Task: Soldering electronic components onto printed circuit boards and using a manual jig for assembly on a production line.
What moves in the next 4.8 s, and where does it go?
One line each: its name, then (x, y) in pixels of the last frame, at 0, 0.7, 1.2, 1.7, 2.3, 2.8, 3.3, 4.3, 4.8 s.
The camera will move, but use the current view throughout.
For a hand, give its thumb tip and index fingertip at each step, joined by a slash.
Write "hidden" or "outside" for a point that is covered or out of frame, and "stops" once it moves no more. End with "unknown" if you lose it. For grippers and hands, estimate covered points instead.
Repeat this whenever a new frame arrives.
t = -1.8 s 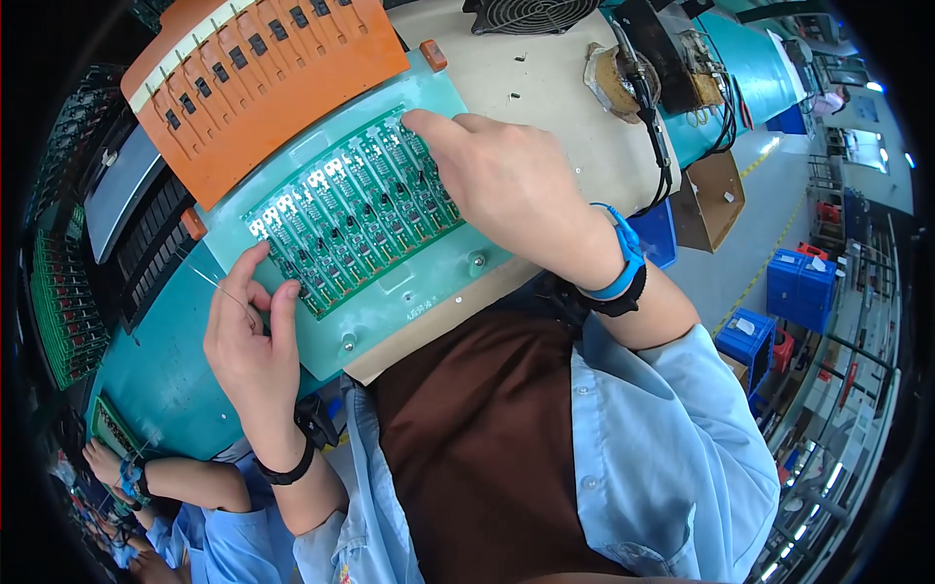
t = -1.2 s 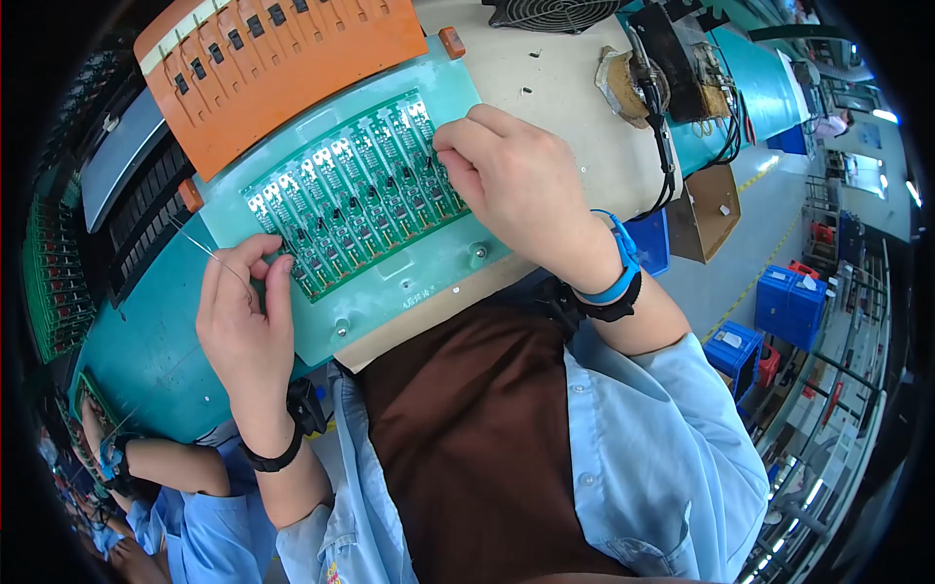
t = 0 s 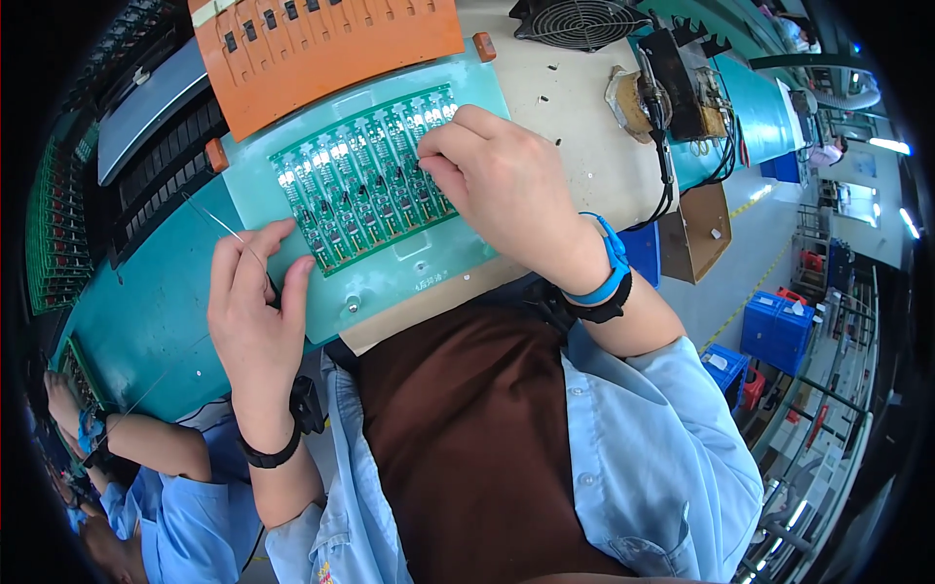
thin solder wire: (238, 238) (251, 227) (257, 226) (256, 231) (220, 237) (172, 140) (149, 54) (89, 106) hidden
left hand: (296, 261)/(285, 224) (306, 263)/(291, 227) (307, 266)/(294, 230) (307, 273)/(293, 236) (280, 272)/(250, 217) (173, 140)/(135, 71) (215, 80)/(186, 30) (183, 89)/(165, 62) (167, 90)/(152, 61)
right hand: (436, 162)/(433, 157) (402, 173)/(401, 169) (376, 188)/(374, 183) (354, 195)/(352, 191) (382, 188)/(375, 177) (480, 151)/(480, 142) (467, 149)/(464, 145) (450, 150)/(447, 147) (410, 161)/(407, 158)

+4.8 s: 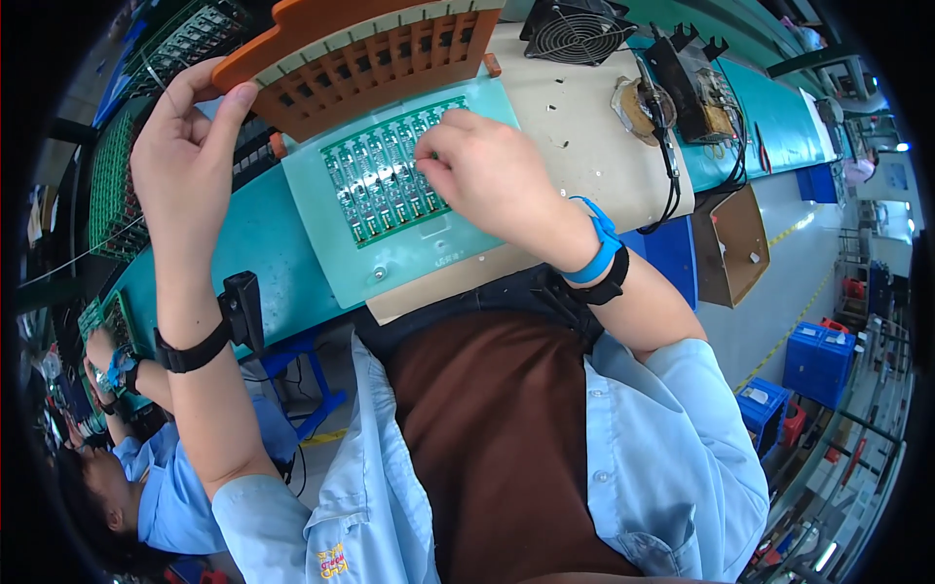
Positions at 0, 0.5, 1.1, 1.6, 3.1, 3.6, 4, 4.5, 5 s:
orange hinged jig lid: (365, 58) (353, 50) (363, 56) (405, 165) (409, 182) (410, 182) (406, 180) (403, 165) (403, 165)
thin solder wire: (161, 85) (149, 217) (140, 227) (216, 278) (298, 256) (283, 235) (273, 219) (278, 193) (269, 199)
left hand: (244, 86)/(231, 64) (271, 93)/(258, 73) (273, 109)/(257, 86) (328, 245)/(335, 231) (357, 289)/(341, 251) (350, 262)/(289, 203) (356, 263)/(291, 202) (344, 246)/(286, 191) (343, 240)/(292, 191)
right hand: (434, 159)/(433, 158) (413, 171)/(414, 169) (422, 171)/(418, 165) (572, 172)/(545, 161) (522, 221)/(531, 202) (512, 201)/(530, 143) (507, 203)/(529, 135) (502, 189)/(520, 128) (502, 195)/(511, 143)

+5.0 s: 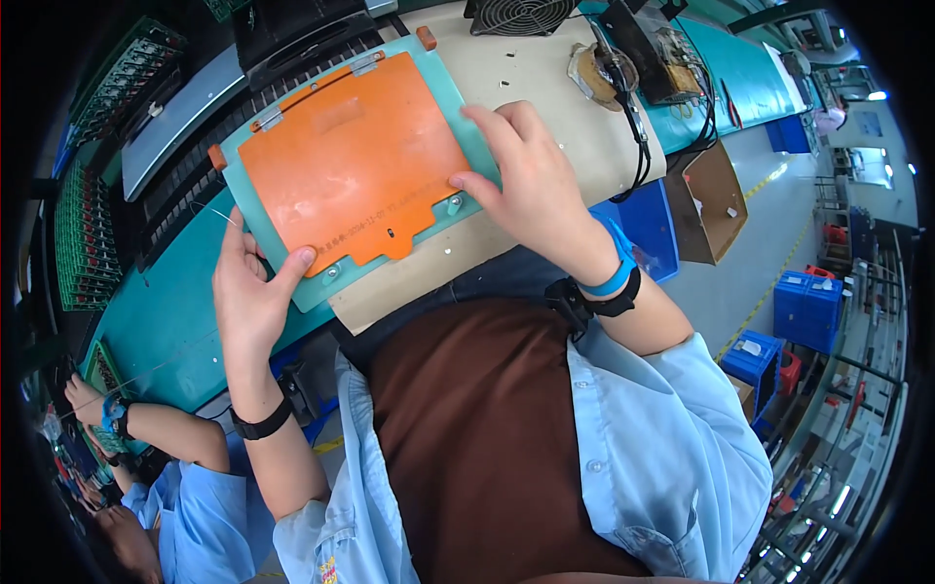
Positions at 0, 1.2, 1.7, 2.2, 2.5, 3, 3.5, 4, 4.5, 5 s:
orange hinged jig lid: (355, 164) (360, 121) (328, 65) (318, 60) (311, 68) (311, 68) (264, 93) (285, 91) (296, 88) (319, 69)
thin solder wire: (226, 219) (127, 233) (88, 230) (101, 210) (109, 211) (112, 202) (131, 187) (138, 173) (138, 176) (117, 210)
left hand: (305, 249)/(249, 207) (310, 197)/(283, 161) (192, 159)/(187, 138) (195, 151)/(188, 126) (195, 156)/(190, 129) (200, 153)/(194, 127) (218, 149)/(204, 125) (225, 149)/(210, 129) (220, 151)/(207, 131) (206, 159)/(198, 133)
right hand: (461, 180)/(465, 124) (481, 153)/(479, 136) (413, 139)/(408, 130) (379, 145)/(378, 142) (379, 145)/(376, 141) (376, 145)/(373, 142) (351, 164)/(348, 160) (356, 162)/(351, 155) (367, 154)/(363, 148) (435, 111)/(429, 105)

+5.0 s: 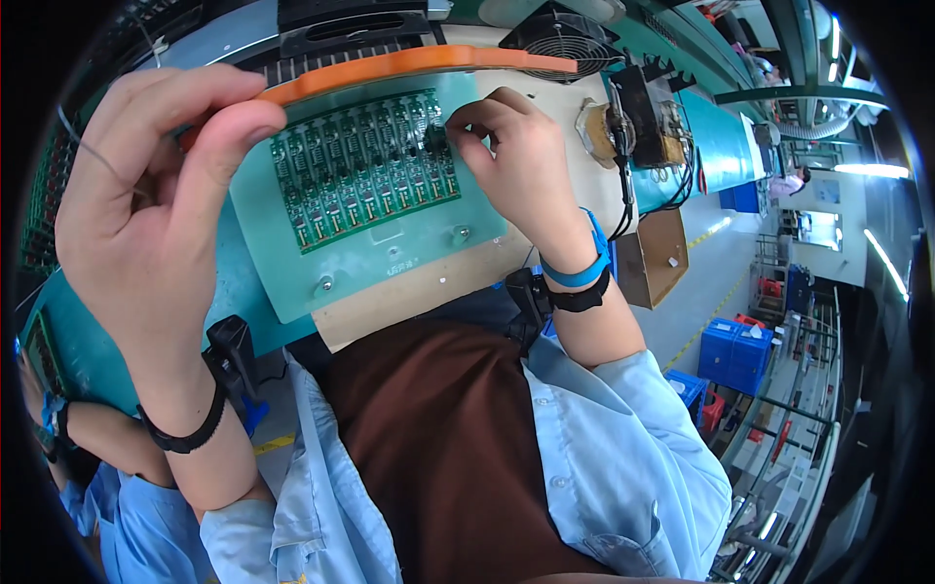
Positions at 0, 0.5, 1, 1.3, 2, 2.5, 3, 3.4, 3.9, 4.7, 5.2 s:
orange hinged jig lid: (402, 64) (412, 60) (406, 64) (404, 66) (369, 83) (354, 85) (352, 87) (346, 95) (359, 97) (383, 109) (374, 171)
thin solder wire: (99, 158) (94, 167) (99, 165) (98, 167) (129, 133) (172, 134) (171, 138) (157, 153) (145, 148) (135, 164) (179, 300)
left hand: (230, 123)/(231, 85) (228, 125)/(230, 85) (236, 124)/(235, 87) (240, 125)/(239, 87) (259, 130)/(258, 90) (279, 118)/(268, 86) (284, 119)/(268, 88) (279, 134)/(267, 94) (279, 139)/(272, 102) (258, 161)/(248, 127) (332, 284)/(321, 255)
right hand: (457, 136)/(453, 128) (458, 140)/(453, 134) (430, 149)/(423, 144) (430, 150)/(422, 147) (351, 170)/(351, 164) (345, 170)/(349, 164) (343, 172)/(344, 165) (341, 177)/(338, 171) (343, 176)/(338, 168) (442, 130)/(439, 124) (498, 181)/(479, 179)

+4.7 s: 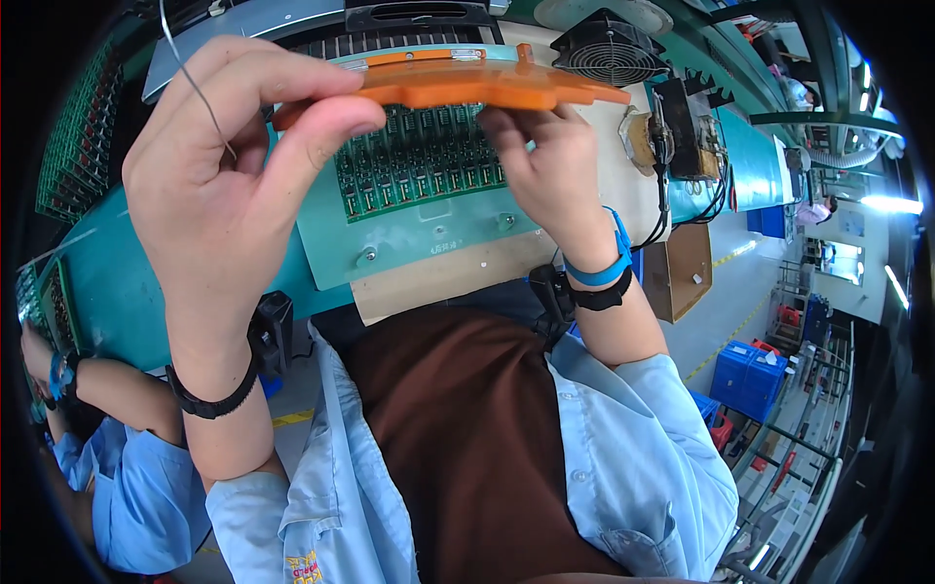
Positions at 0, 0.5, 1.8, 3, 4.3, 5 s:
orange hinged jig lid: (456, 85) (427, 150) (418, 135) (413, 125) (553, 340) hidden
pale green jig base: (421, 172) (421, 172) (421, 172) (397, 142) (566, 267) (444, 177)
green circuit board panel: (419, 155) hidden hidden hidden (534, 254) (430, 177)
thin solder wire: (202, 99) (219, 248) (262, 250) (258, 237) hidden hidden
left hand: (328, 117)/(323, 82) (376, 252)/(370, 221) (383, 217)/(372, 190) (367, 192)/(321, 192) (477, 436)/(511, 423) (295, 245)/(293, 212)
right hand: (496, 118)/(492, 113) (544, 174)/(525, 171) (506, 185)/(496, 159) (400, 200)/(366, 164) (626, 173)/(538, 136) (549, 156)/(514, 135)

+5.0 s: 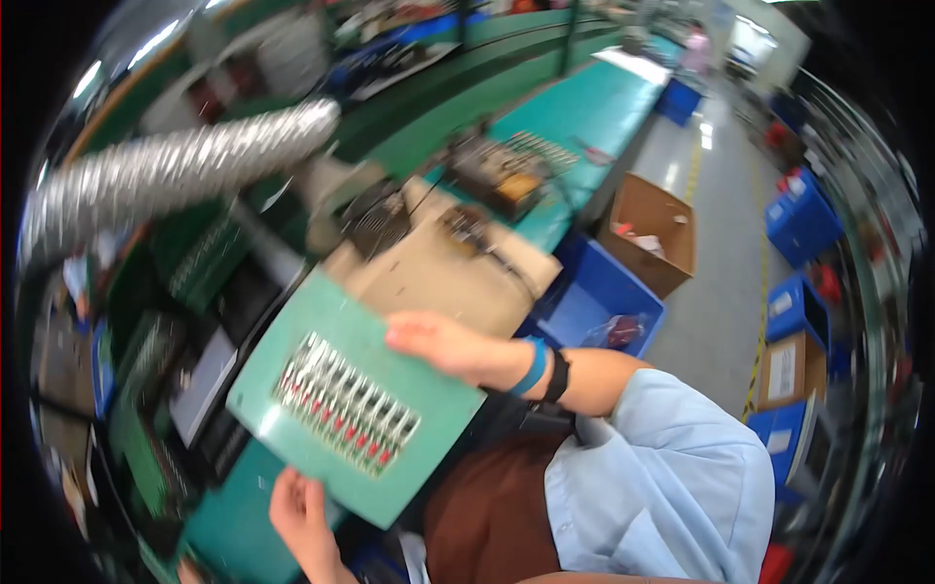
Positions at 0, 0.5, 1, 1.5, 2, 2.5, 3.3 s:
thin solder wire: hidden (290, 457) (290, 447) (282, 512) (415, 348) (413, 438) (380, 464)
left hand: (312, 481)/(302, 464) (332, 470)/(314, 451) (335, 471)/(310, 448) (360, 469)/(335, 435) (366, 533)/(329, 504) (407, 543)/(387, 520) (363, 477)/(303, 440)
right hand: (385, 340)/(365, 343) (382, 353)/(362, 318) (387, 356)/(368, 305) (363, 429)/(340, 421) (512, 252)/(502, 283) (433, 377)/(435, 383) (430, 432)/(434, 429)

